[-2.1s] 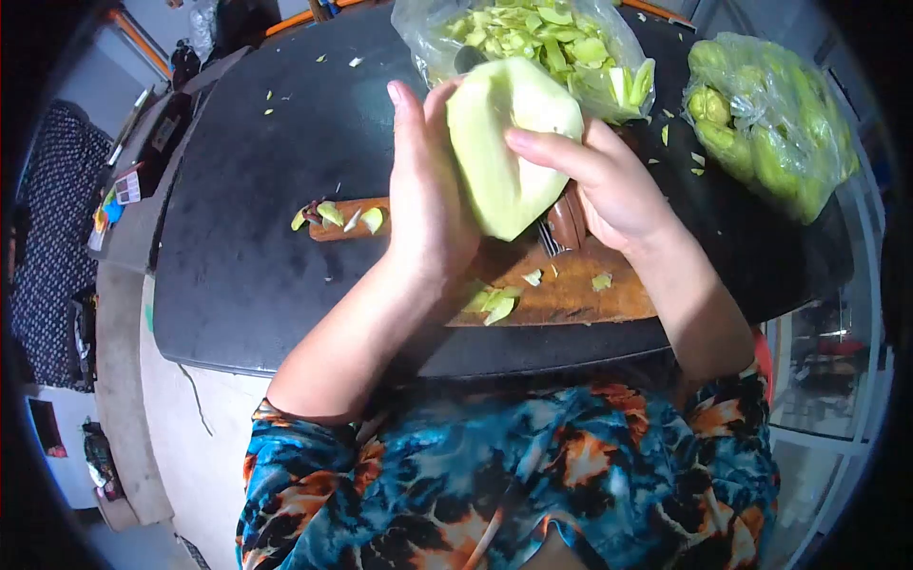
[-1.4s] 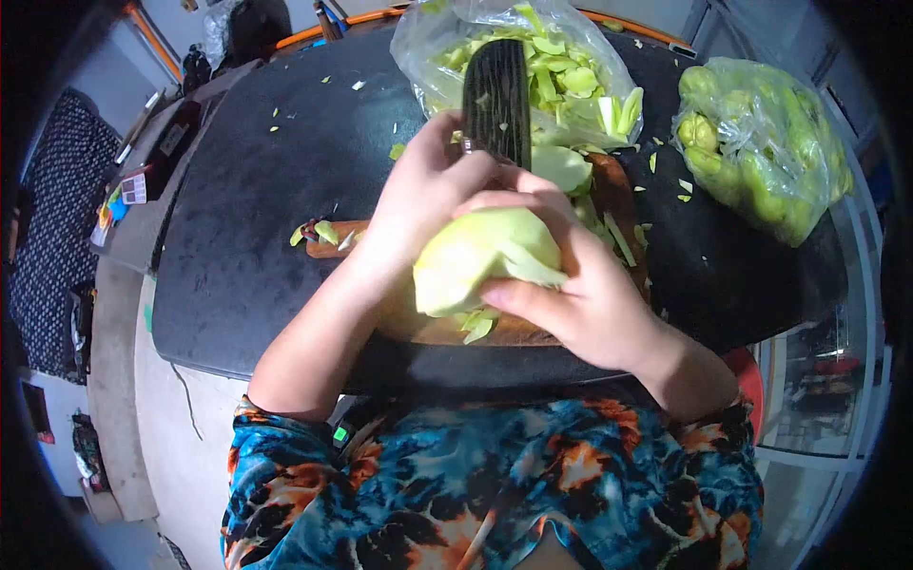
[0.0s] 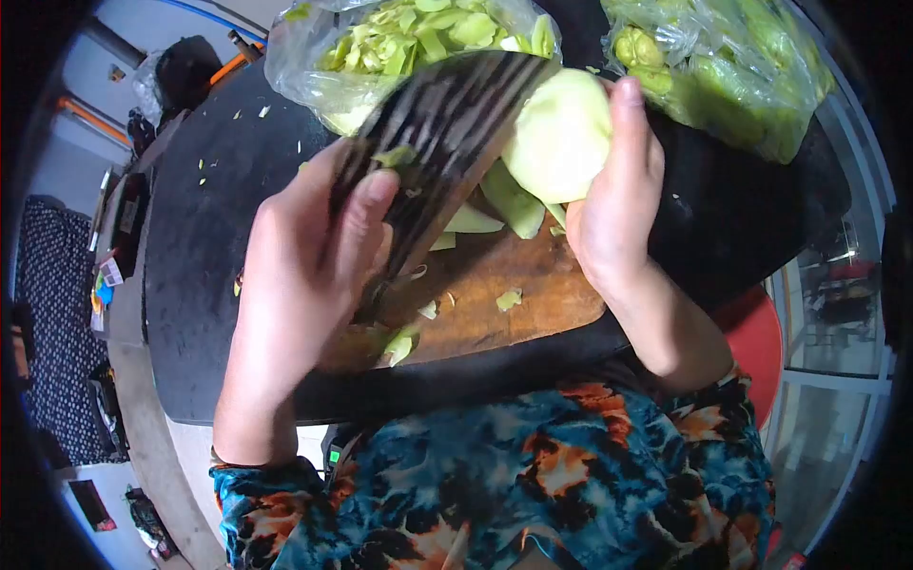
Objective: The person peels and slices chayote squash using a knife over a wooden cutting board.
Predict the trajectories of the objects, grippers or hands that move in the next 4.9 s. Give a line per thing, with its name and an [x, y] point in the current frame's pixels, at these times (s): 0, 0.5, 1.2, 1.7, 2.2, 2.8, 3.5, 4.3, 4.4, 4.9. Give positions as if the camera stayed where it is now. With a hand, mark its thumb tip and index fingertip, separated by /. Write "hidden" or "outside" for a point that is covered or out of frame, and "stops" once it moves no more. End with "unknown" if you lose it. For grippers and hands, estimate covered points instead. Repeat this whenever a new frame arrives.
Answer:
peeled pale green chayote half: [559, 137] [540, 146] [564, 149] [596, 143] [591, 127] [523, 114] [538, 93] [175, 205] [180, 204] [249, 202]
striped cleaver with wooden handle: [421, 171] [406, 162] [459, 165] [498, 156] [507, 161] [324, 132] [372, 199] [364, 215] [366, 212] [375, 192]
left hand: [388, 180]/[386, 176] [379, 151]/[380, 185] [433, 145]/[435, 171] [476, 138]/[478, 165] [492, 116]/[477, 157] [280, 105]/[295, 118] [328, 167]/[348, 188] [123, 242]/[165, 179] [131, 240]/[165, 181] [192, 217]/[227, 171]
right hand: [628, 88]/[567, 90] [598, 81]/[519, 78] [638, 84]/[551, 83] [695, 110]/[614, 62] [653, 67]/[559, 52] [540, 78]/[501, 73] [601, 39]/[524, 30] [285, 268]/[329, 251] [300, 293]/[337, 271] [435, 219]/[420, 182]

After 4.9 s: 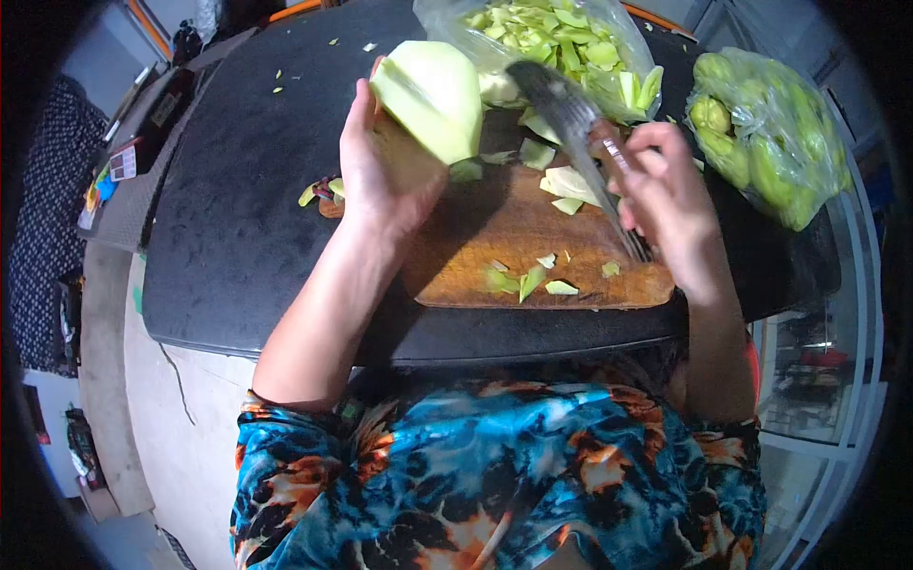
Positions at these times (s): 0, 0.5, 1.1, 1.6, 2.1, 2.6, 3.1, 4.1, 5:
peeled pale green chayote half: [428, 98] [444, 113] [436, 113] [503, 181] [564, 156] [624, 135] [677, 118] [699, 118] [699, 124]
striped cleaver with wooden handle: [585, 140] [426, 191] [433, 208] [432, 130] [433, 52] [424, 82] [610, 83] [639, 96] [644, 103]
left hand: [357, 83]/[411, 61] [342, 97]/[452, 71] [338, 86]/[418, 41] [416, 109]/[469, 111] [450, 79]/[491, 70] [323, 53]/[360, 51] [591, 38]/[587, 54] [621, 62]/[615, 71] [627, 76]/[615, 90]
right hand: [632, 175]/[625, 148] [486, 280]/[499, 237] [493, 302]/[513, 255] [546, 232]/[550, 239] [494, 125]/[487, 85] [509, 211]/[519, 167] [720, 102]/[681, 73] [744, 108]/[725, 75] [740, 107]/[718, 79]

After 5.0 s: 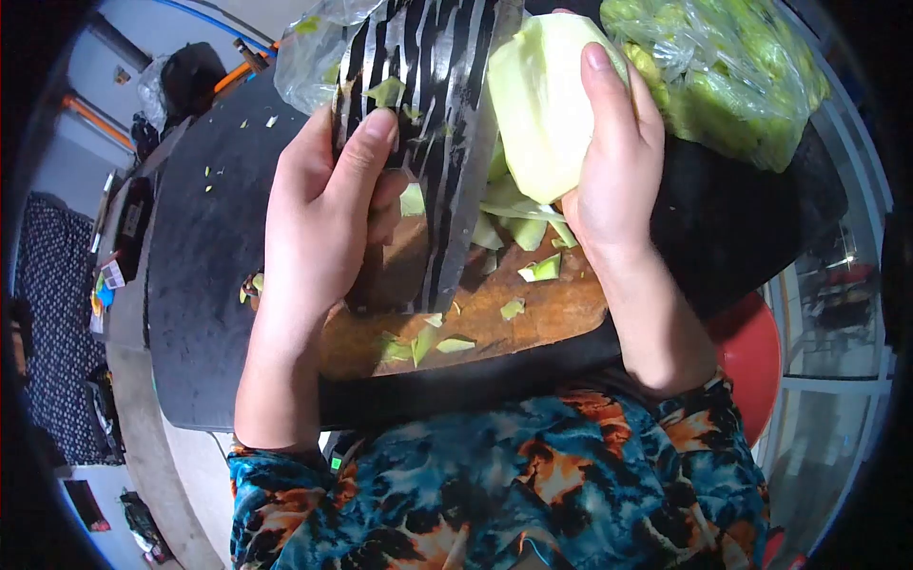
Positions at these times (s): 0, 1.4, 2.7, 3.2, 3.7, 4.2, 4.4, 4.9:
peeled pale green chayote half: [549, 105] [544, 117] [552, 144] [559, 139] [560, 137] [557, 141] stops
striped cleaver with wooden handle: [431, 128] [447, 142] [445, 157] [457, 161] [458, 163] stops
left hand: [382, 115]/[388, 133] [406, 120]/[408, 151] [400, 129]/[402, 155] [418, 132]/[427, 151] [416, 135]/[423, 156] [421, 134]/[428, 155] [420, 137]/[431, 152] [427, 139]/[433, 158]
right hand: [600, 51]/[564, 25] [618, 81]/[560, 58] [605, 74]/[531, 60] [637, 84]/[549, 47] [614, 70]/[551, 57] [610, 73]/[541, 61] [623, 86]/[542, 49] [605, 80]/[540, 71]

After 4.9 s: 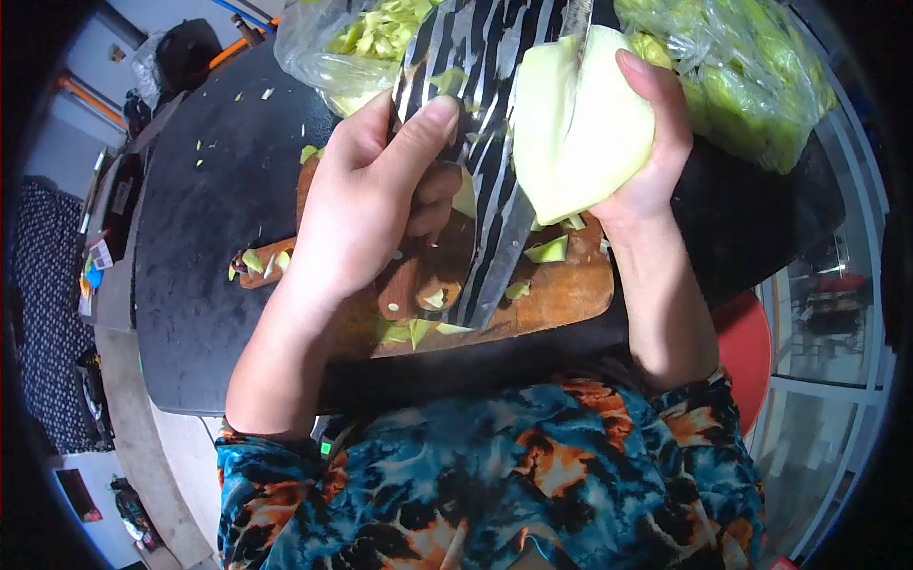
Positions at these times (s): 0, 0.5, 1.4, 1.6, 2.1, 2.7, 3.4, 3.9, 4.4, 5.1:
peeled pale green chayote half: [582, 121] [575, 124] [572, 111] [622, 75] [502, 71] [225, 188] [280, 204] [282, 217] [307, 224] [309, 226]
striped cleaver with wooden handle: [484, 135] [480, 135] [486, 131] [453, 127] [447, 236] [434, 196] [358, 172] [348, 192] [347, 212] [329, 221]
left hand: [447, 103]/[450, 125] [450, 105]/[455, 120] [454, 105]/[457, 120] [415, 90]/[418, 112] [408, 77]/[439, 77] [229, 202]/[231, 130] [190, 195]/[270, 140] [188, 200]/[281, 138] [222, 180]/[321, 132] [222, 192]/[308, 139]
right hand: [638, 60]/[569, 44] [628, 59]/[563, 43] [634, 57]/[558, 22] [686, 49]/[614, 7] outside [377, 272]/[417, 236] [431, 211]/[422, 147] [412, 205]/[404, 187] [412, 210]/[424, 218] [385, 206]/[380, 203]

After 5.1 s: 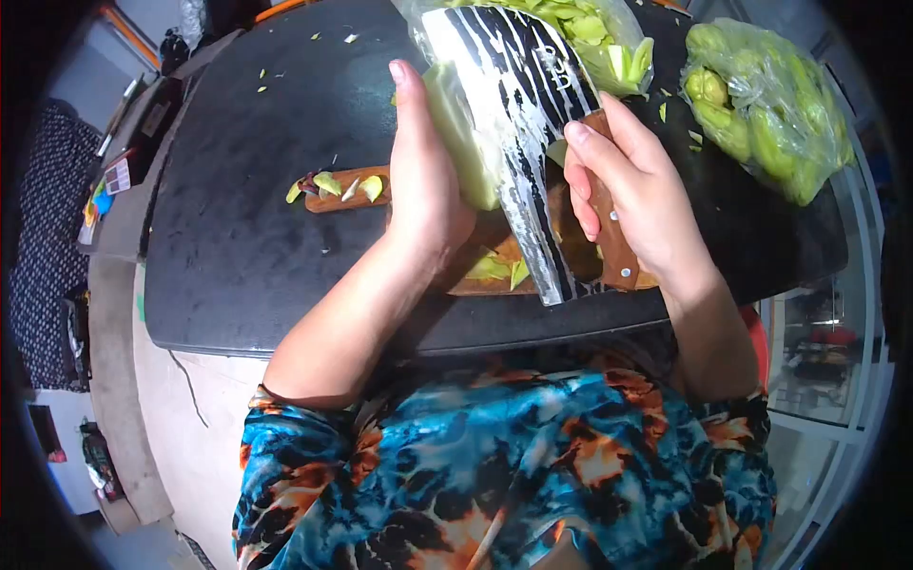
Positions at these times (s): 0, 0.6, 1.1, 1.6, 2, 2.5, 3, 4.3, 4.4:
peeled pale green chayote half: [464, 135] [446, 121] [472, 99] [401, 81] [425, 92] [442, 108] [462, 119] [463, 130] [469, 133]
striped cleaver with wooden handle: [524, 125] [504, 132] [617, 87] [537, 103] [545, 94] [547, 109] [545, 119] [537, 137] [541, 138]
left hand: [389, 71]/[478, 62] [385, 81]/[476, 76] [486, 92]/[482, 67] [317, 55]/[392, 36] [350, 52]/[420, 40] [372, 60]/[433, 57] [399, 63]/[454, 61] [401, 74]/[460, 72] [409, 70]/[465, 70]
right hand: [573, 130]/[556, 129] [549, 120]/[549, 142] [651, 107]/[643, 79] [579, 109]/[574, 99] [588, 86]/[573, 85] [594, 105]/[593, 126] [589, 100]/[594, 128] [567, 117]/[553, 124] [570, 115]/[554, 123]

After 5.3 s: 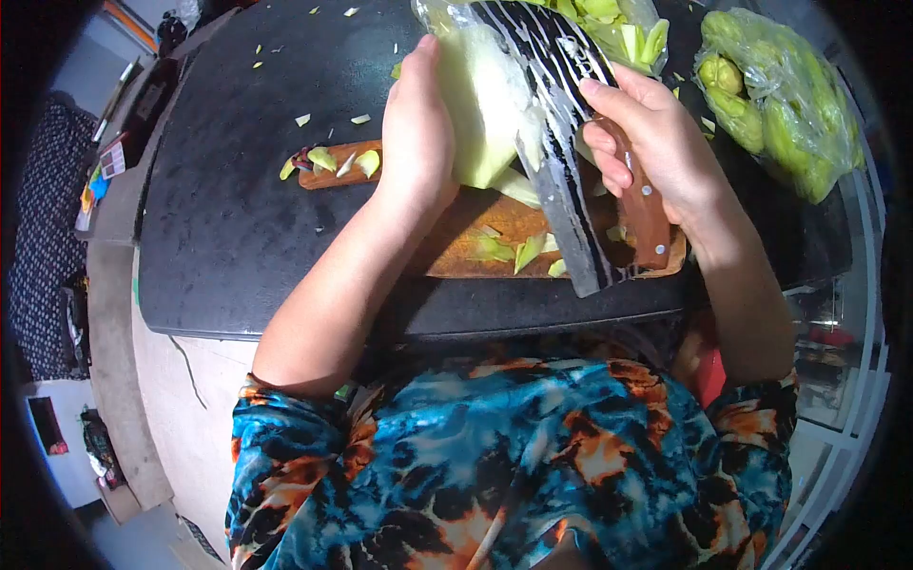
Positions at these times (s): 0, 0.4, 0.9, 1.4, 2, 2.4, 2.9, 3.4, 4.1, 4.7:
peeled pale green chayote half: [481, 107] [468, 102] [485, 112] [491, 114] [492, 118] [480, 115] [480, 115] [489, 118] [489, 100] [580, 44]
striped cleaver with wooden handle: [553, 114] [536, 110] [550, 111] [550, 119] [546, 123] [530, 121] [533, 120] [537, 122] [596, 89] [540, 155]
left hand: [422, 43]/[475, 50] [403, 45]/[454, 46] [427, 47]/[476, 53] [440, 47]/[483, 60] [440, 53]/[482, 66] [425, 58]/[466, 67] [424, 57]/[468, 61] [433, 56]/[475, 69] [421, 43]/[467, 49] outside
right hand: [588, 82]/[572, 101] [572, 85]/[556, 104] [580, 78]/[572, 104] [578, 92]/[568, 110] [574, 94]/[564, 112] [563, 92]/[552, 110] [563, 91]/[549, 110] [566, 88]/[552, 106] [633, 53]/[617, 65] [606, 28]/[553, 17]

